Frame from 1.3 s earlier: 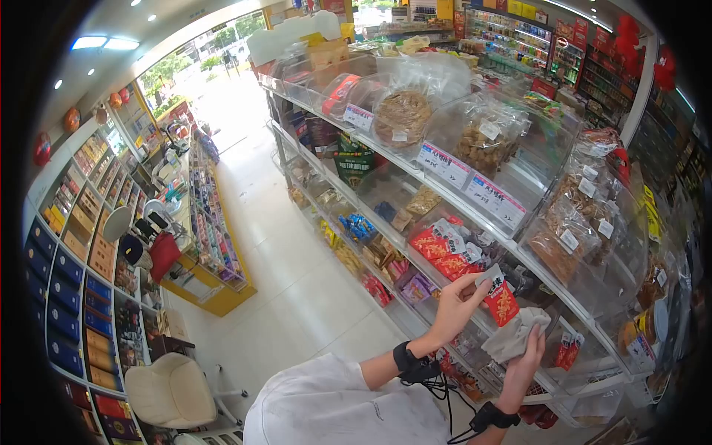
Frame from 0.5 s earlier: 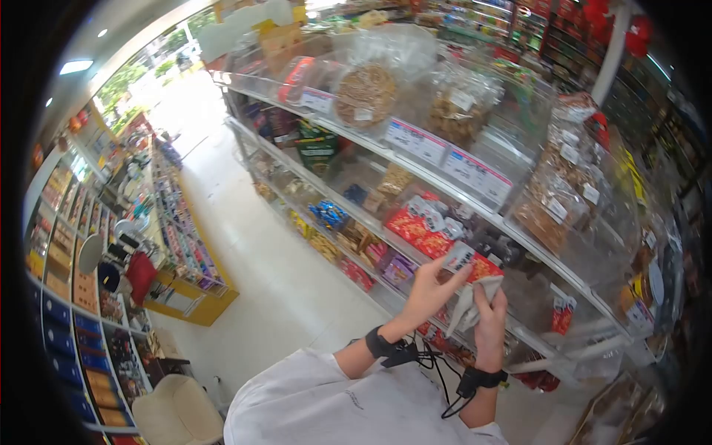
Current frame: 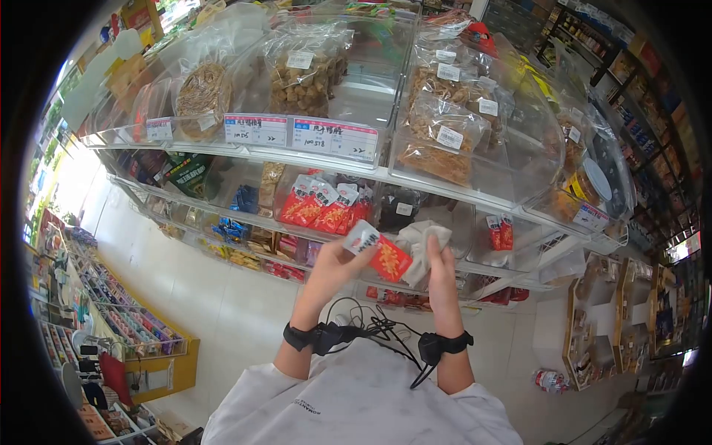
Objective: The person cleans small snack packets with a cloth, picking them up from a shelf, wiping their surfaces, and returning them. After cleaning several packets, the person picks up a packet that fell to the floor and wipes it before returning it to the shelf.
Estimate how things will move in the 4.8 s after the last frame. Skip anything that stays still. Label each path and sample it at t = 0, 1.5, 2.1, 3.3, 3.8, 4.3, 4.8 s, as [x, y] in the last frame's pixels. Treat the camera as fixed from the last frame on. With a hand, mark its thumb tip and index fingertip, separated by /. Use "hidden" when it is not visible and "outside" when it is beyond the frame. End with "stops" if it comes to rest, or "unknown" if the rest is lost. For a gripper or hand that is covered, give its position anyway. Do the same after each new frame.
white cleaning cloth: [421, 246] [544, 319] [555, 332] [511, 288] [529, 278] [533, 277] [530, 267]
red and white snack packet: hidden [545, 244] [514, 239] [528, 261] [525, 271] [517, 298] [542, 262]
left hand: [374, 251]/[377, 245] [518, 245]/[518, 239] [508, 234]/[505, 235] [525, 264]/[522, 260] [516, 270]/[514, 264] [511, 291]/[511, 285] [519, 276]/[534, 257]
right hand: [425, 240]/[412, 237] [554, 306]/[545, 304] [566, 320]/[557, 319] [525, 276]/[517, 270] [542, 278]/[526, 265] [535, 270]/[523, 272] [537, 274]/[527, 258]

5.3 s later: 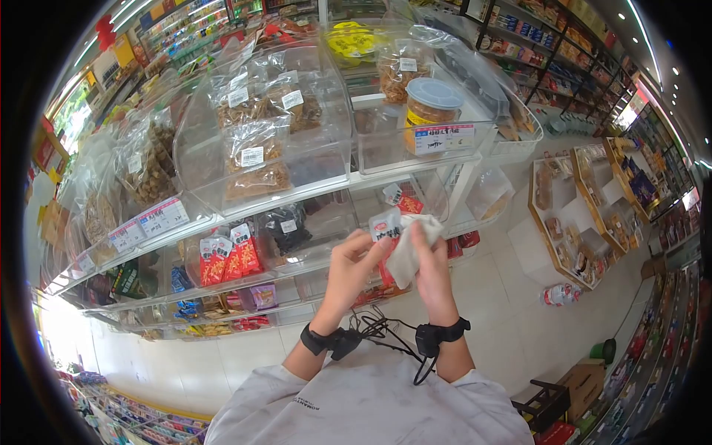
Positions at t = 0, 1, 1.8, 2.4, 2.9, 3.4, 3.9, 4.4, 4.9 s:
white cleaning cloth: [411, 247] [399, 253] [293, 273] [327, 267] [448, 258] [517, 273] [505, 267] [413, 233] [351, 263]
red and white snack packet: [386, 239] [373, 236] [240, 270] [197, 262] hidden hidden hidden hidden hidden
red and white snack packet: [404, 200] [404, 200] [404, 200] [404, 200] [404, 200] [404, 200] [405, 193] [390, 249] [326, 260]
left hand: [387, 240]/[390, 245] [366, 228]/[373, 236] [252, 267]/[249, 254] [219, 261]/[204, 245] [348, 224]/[354, 228] [407, 215]/[412, 200] [406, 205]/[405, 188] [399, 253]/[391, 248] [311, 277]/[302, 267]
right hand: [414, 225]/[407, 223] [386, 251]/[385, 245] [278, 266]/[278, 260] [319, 255]/[322, 244] [454, 249]/[447, 243] [527, 265]/[518, 258] [516, 259]/[506, 252] [412, 238]/[403, 229] [350, 235]/[349, 231]

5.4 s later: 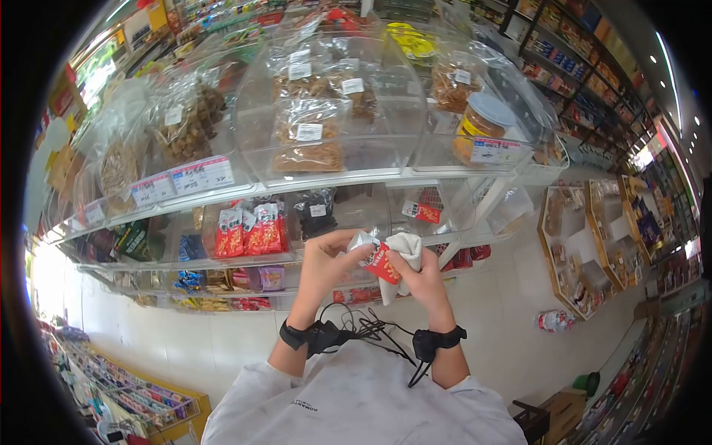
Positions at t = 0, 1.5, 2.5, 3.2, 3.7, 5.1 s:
white cleaning cloth: [402, 255] [425, 228] [337, 237] [401, 252] [403, 252] [416, 253]
red and white snack packet: [375, 256] [406, 250] [324, 225] [386, 225] [384, 227] [234, 227]
left hand: [367, 248]/[365, 238] [415, 228]/[414, 235] [331, 225]/[339, 223] [379, 215]/[380, 243] [376, 212]/[376, 233] [249, 232]/[241, 220]
right hand: [392, 254]/[389, 246] [416, 243]/[413, 222] [331, 255]/[332, 217] [395, 253]/[392, 244] [396, 256]/[392, 241] [418, 243]/[414, 240]

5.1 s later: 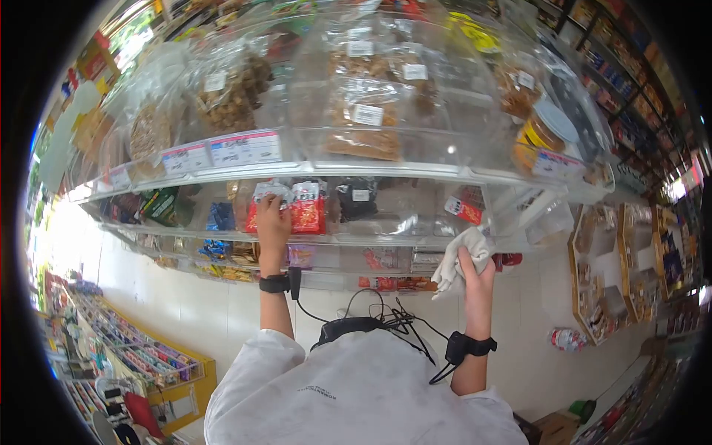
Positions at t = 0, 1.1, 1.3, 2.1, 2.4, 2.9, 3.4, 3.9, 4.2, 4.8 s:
white cleaning cloth: [461, 257] [547, 284] [528, 270] [465, 245] [398, 252] [424, 242] [483, 229] [450, 228] [397, 222] [381, 219]
red and white snack packet: [464, 210] [476, 203] [502, 221] [391, 252] [381, 269] [411, 263] [427, 239] [432, 217] [397, 206] [361, 231]
left hand: [285, 209]/[278, 196] [473, 216]/[468, 203] [505, 234]/[501, 224] [384, 249]/[380, 239] [384, 244]/[380, 228] [402, 236]/[401, 226] [424, 215]/[420, 209] [444, 227]/[437, 203] [403, 225]/[402, 222] [341, 223]/[328, 203]
right hand: [465, 248]/[460, 243] [557, 280]/[549, 274] [542, 266]/[530, 258] [484, 229]/[479, 213] [413, 245]/[390, 221] [417, 246]/[414, 236] [493, 226]/[478, 219] [444, 234]/[446, 212] [394, 230]/[398, 201] [371, 219]/[375, 210]

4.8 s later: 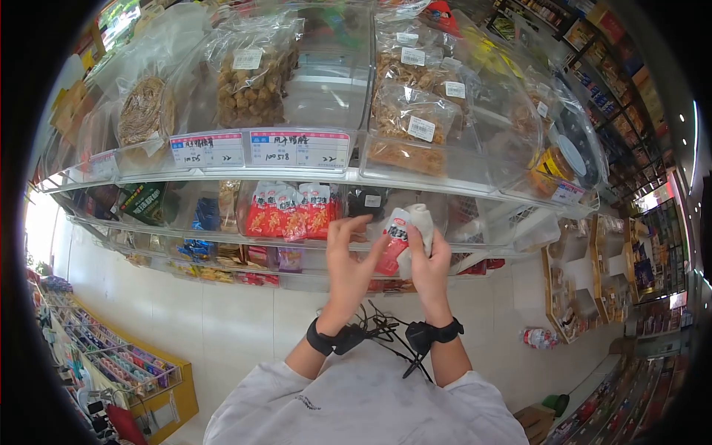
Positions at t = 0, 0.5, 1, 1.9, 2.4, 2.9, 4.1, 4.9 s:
white cleaning cloth: [417, 231] [456, 248] [508, 274] [476, 285] [405, 283] [422, 306] [455, 384] [409, 369]
red and white snack packet: [393, 241] [444, 240] [489, 253] [462, 279] [263, 203] [272, 207] hidden hidden
left hand: [385, 236]/[371, 214] [444, 233]/[452, 253] [484, 248]/[483, 246] [467, 266]/[460, 265] [273, 195]/[266, 190] [291, 219]/[295, 200] [358, 285]/[355, 288] [352, 267]/[348, 262]
right hand: [410, 232]/[409, 222] [448, 261]/[456, 232] [512, 263]/[501, 258] [469, 275]/[461, 271] [404, 263]/[400, 268] [429, 289]/[422, 293] [473, 379]/[467, 377] [424, 368]/[418, 369]

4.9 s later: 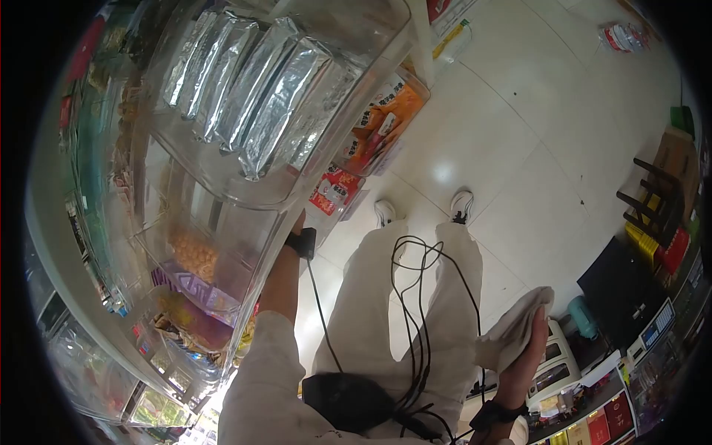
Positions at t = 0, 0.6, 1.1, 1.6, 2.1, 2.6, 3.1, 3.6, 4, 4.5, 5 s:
white cleaning cloth: [512, 328] [508, 304] [507, 307] [511, 309] [516, 320] [512, 326] [511, 330] [516, 343] [534, 351] outside hidden
bunch of red and white snack packets: [333, 190] [333, 190] [333, 190] [333, 190] [338, 182] [338, 184] [340, 184] [326, 198] [327, 210] [491, 419] hidden
left hand: [300, 191]/[292, 187] [301, 176]/[298, 161] [302, 186]/[305, 164] [329, 182]/[321, 166] [343, 188]/[332, 174] [351, 196]/[319, 167] [347, 190]/[321, 166] [307, 215]/[310, 199] [319, 231]/[313, 219] outside/[512, 395] unknown
right hand: [542, 313]/[535, 299] [534, 289]/[527, 275] [535, 290]/[522, 280] [536, 290]/[527, 277] [541, 300]/[534, 287] [539, 308]/[531, 294] [536, 311]/[527, 297] [544, 324]/[533, 309] [562, 329]/[552, 312] unknown

